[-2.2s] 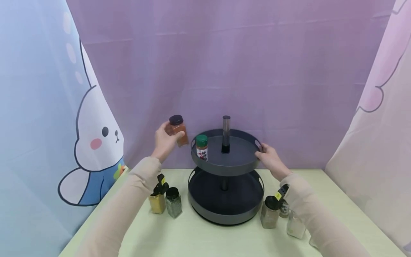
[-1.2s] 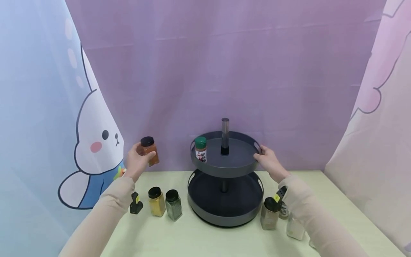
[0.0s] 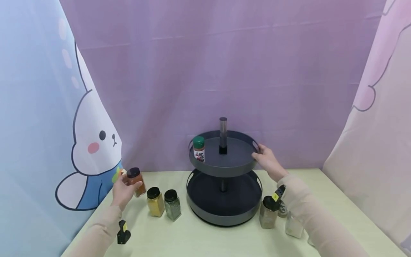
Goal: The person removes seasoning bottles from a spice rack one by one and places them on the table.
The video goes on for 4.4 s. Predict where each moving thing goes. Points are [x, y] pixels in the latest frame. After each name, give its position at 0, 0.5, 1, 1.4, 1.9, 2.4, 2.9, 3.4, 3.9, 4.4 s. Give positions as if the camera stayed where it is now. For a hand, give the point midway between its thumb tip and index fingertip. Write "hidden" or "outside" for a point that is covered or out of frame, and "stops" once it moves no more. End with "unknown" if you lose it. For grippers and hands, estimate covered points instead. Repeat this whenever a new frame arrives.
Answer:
black-lidded jar of red-orange spice: [137, 182] [135, 190] [136, 194] [137, 196] [136, 198] stops
left hand: [134, 178] [132, 187] [132, 192] [132, 194] [133, 195] [132, 196] [132, 194] [124, 183] [145, 172] [163, 162]

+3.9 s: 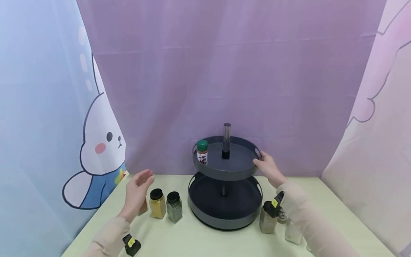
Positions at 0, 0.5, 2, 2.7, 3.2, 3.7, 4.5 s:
green-capped labeled seasoning bottle: [202, 153] [202, 153] [203, 152] [203, 152] [203, 151] [201, 146] [181, 145]
left hand: [149, 173] [167, 163] [202, 144] [206, 146] [205, 145] [203, 138] [182, 136]

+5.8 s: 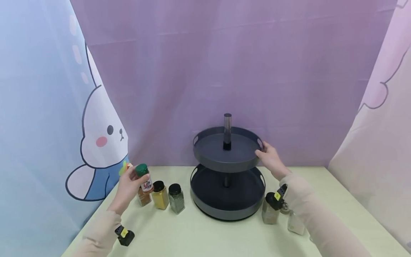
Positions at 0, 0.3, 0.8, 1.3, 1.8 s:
green-capped labeled seasoning bottle: [145, 178] [142, 186] [141, 196] [143, 201] [144, 203]
left hand: [144, 169] [141, 176] [140, 189] [141, 193] [143, 196]

